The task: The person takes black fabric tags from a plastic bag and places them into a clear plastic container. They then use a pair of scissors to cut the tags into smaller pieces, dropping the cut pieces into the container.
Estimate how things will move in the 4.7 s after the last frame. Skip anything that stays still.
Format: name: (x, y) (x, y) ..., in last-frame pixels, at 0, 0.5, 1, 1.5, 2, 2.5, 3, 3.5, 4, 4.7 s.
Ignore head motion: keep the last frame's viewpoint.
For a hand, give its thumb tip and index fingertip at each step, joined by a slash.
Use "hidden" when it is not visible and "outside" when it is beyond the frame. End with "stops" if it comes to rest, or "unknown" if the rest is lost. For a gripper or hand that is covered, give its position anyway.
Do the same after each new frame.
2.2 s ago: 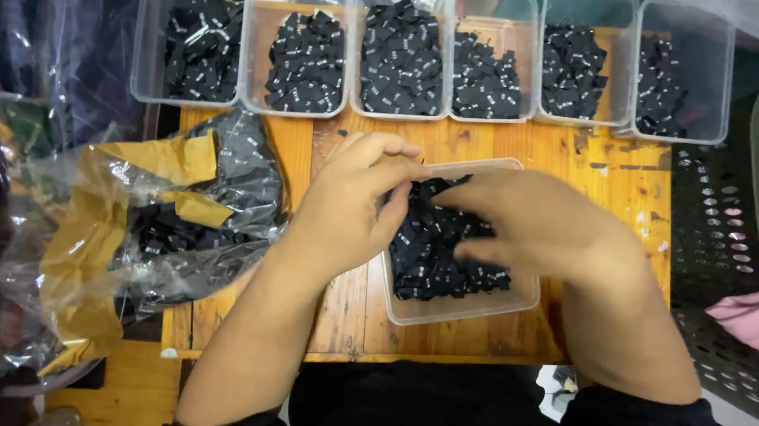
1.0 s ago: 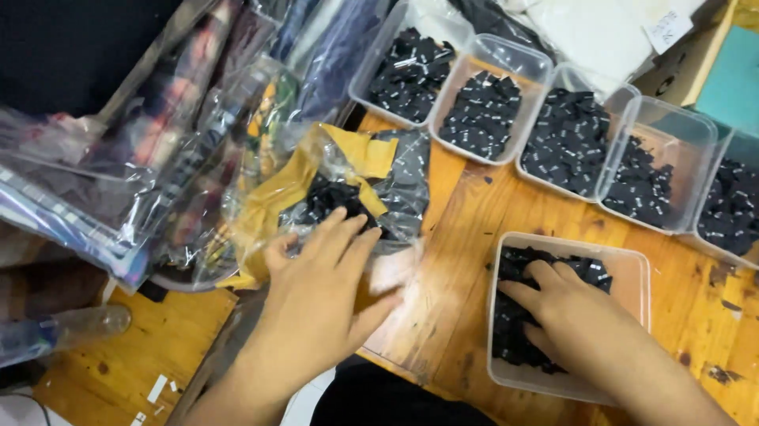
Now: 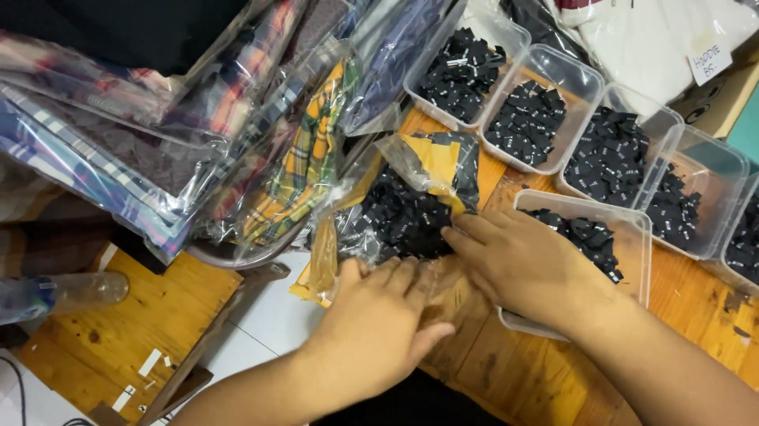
square clear plastic container of black tags: (575, 270) (579, 269) (577, 295) stops
clear plastic bag with yellow tape: (397, 215) (404, 199) (414, 196) (410, 200) (414, 201) (414, 201) (416, 203) (408, 205) (409, 199) (410, 197)
left hand: (450, 328)/(427, 270) (363, 209)/(392, 179) (404, 205)/(405, 200) (397, 217)/(395, 215) (382, 224)/(403, 183) (399, 236)/(426, 219) (391, 226)/(408, 213) (426, 258)/(412, 204) (412, 244)/(410, 212) (424, 238)/(416, 192)
right hand: (468, 268)/(445, 232) (546, 322)/(547, 281) (519, 355)/(515, 291) (559, 341)/(561, 271) (563, 339)/(563, 269) (566, 334)/(561, 272) (572, 330)/(569, 262) (593, 327)/(589, 267) (596, 330)/(593, 264) (573, 320)/(575, 259)

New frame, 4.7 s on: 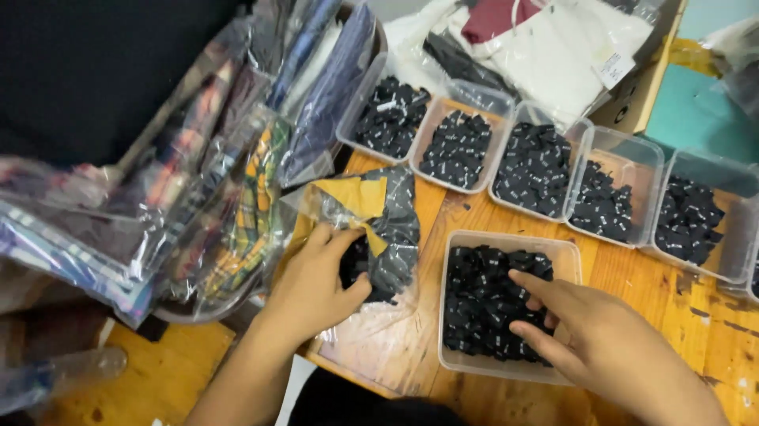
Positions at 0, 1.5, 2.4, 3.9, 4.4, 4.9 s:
clear plastic bag with yellow tape: (353, 237) (344, 242) (361, 246) (371, 244) stops
left hand: (367, 274)/(360, 231) (361, 279)/(383, 213) (350, 297)/(377, 235) (393, 300)/(395, 263) (406, 285)/(398, 280) (403, 286)/(392, 280)
right hand: (520, 334)/(513, 273) (385, 177)/(392, 183) (435, 228)/(430, 195) (428, 282)/(417, 250) (437, 280)/(421, 256) (441, 282)/(424, 256)

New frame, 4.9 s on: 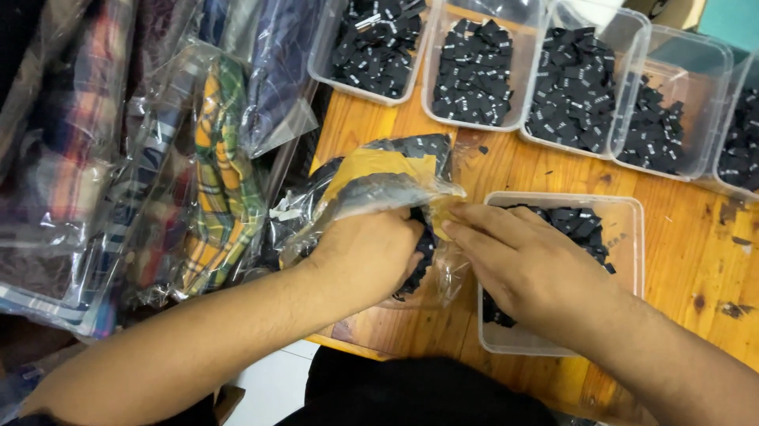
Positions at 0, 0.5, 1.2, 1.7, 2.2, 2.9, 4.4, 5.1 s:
clear plastic bag with yellow tape: (374, 213) (373, 218) (374, 216) (373, 215) (372, 215) (370, 210) (368, 212) (360, 193)
handful of black fabric tags: hidden hidden hidden hidden hidden (412, 231) (407, 255) (420, 266)
left hand: (415, 251)/(401, 245) (422, 256)/(413, 216) (395, 243)/(410, 225) (427, 246)/(411, 225) (394, 239)/(402, 235) (414, 249)/(400, 254) (409, 272)/(424, 244) (427, 288)/(435, 238)
right hand: (469, 253)/(445, 224) (481, 254)/(439, 223) (476, 255)/(416, 231) (485, 267)/(420, 231) (476, 259)/(419, 230) (426, 271)/(443, 237) (442, 252)/(439, 242) (459, 276)/(448, 248)

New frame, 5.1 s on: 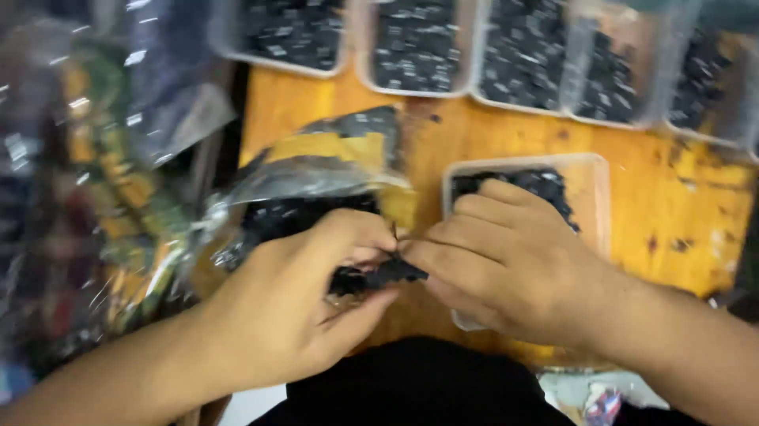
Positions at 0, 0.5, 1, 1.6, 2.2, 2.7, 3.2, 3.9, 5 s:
square clear plastic container of black tags: (528, 243) (528, 243) (528, 243) (528, 243) (513, 236) (552, 254) (545, 242) stops
black-handled scissors: hidden hidden (714, 322) (714, 322) (682, 300) (682, 293) (682, 279) stops
small black thread snips: hidden hidden (715, 315) (715, 315) (687, 292) (690, 254) (692, 174) (629, 182) (675, 259)
left hand: (389, 297)/(391, 240) (361, 272)/(368, 250) (325, 252)/(340, 235) unknown
right hand: (423, 279)/(407, 248) (560, 247)/(555, 226) (574, 239)/(567, 214) (657, 317)/(635, 286) (694, 293)/(726, 279) (725, 272)/(732, 246) (700, 176)/(701, 145) (605, 185)/(596, 170) (633, 270)/(706, 235)

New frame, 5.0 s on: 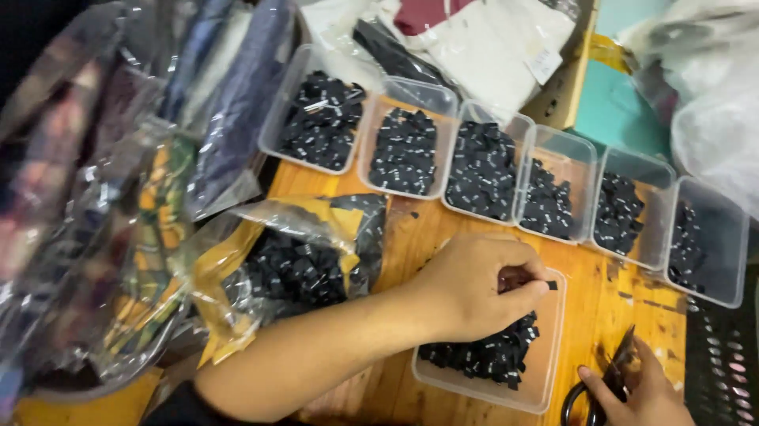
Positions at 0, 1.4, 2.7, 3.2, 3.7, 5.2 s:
clear plastic bag with yellow tape: (285, 260) (245, 253) (272, 253) stops
small black thread snips: (620, 361) (429, 194) hidden hidden outside (553, 215)
left hand: (540, 285)/(535, 299) (353, 190)/(350, 188) (424, 246)/(414, 245) (446, 256)/(439, 263) (520, 278)/(519, 255) (516, 223)/(523, 200)
right hand: (578, 365)/(641, 340) (421, 201)/(416, 174) unknown

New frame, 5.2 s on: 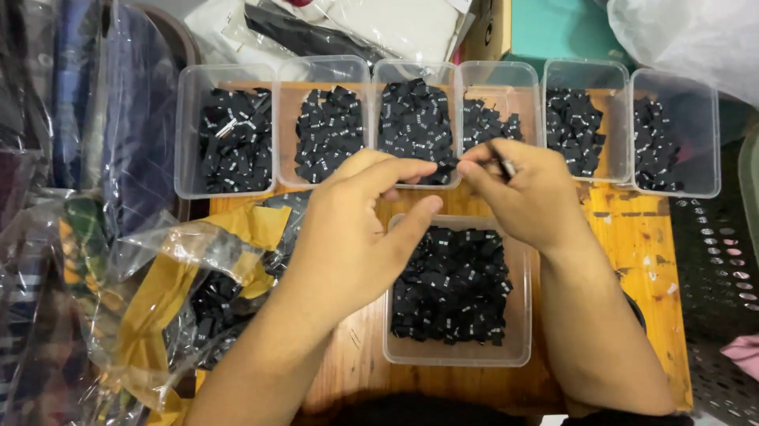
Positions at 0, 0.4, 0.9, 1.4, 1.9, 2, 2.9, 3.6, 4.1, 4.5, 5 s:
small black thread snips: (502, 163) (530, 158) (571, 213) (529, 234) hidden hidden hidden hidden (504, 227) hidden hidden
small bunch of black fabric tags: hidden hidden hidden hidden (451, 247) (451, 249) (452, 210) (429, 235) (402, 260) (384, 249) (252, 215)
single black fabric tag: hidden hidden hidden hidden hidden hidden hidden hidden (426, 275) (437, 263) hidden
left hand: (433, 202)/(438, 172) (431, 257)/(433, 263) (421, 276)/(450, 279) (408, 264)/(414, 283) (437, 261)/(428, 276) (431, 259)/(430, 273) (455, 218)/(481, 187) (433, 243)/(453, 211) (403, 263)/(424, 237) (380, 259)/(410, 229) (264, 211)/(274, 189)
right hand: (462, 166)/(464, 173) (496, 164)/(495, 138) (552, 218)/(555, 209) (525, 244)/(534, 212) (460, 275)/(448, 223) (456, 281)/(445, 230) (452, 238)/(457, 223) (451, 255)/(447, 235) (426, 291)/(422, 262) (435, 263)/(431, 255) (287, 160)/(272, 158)

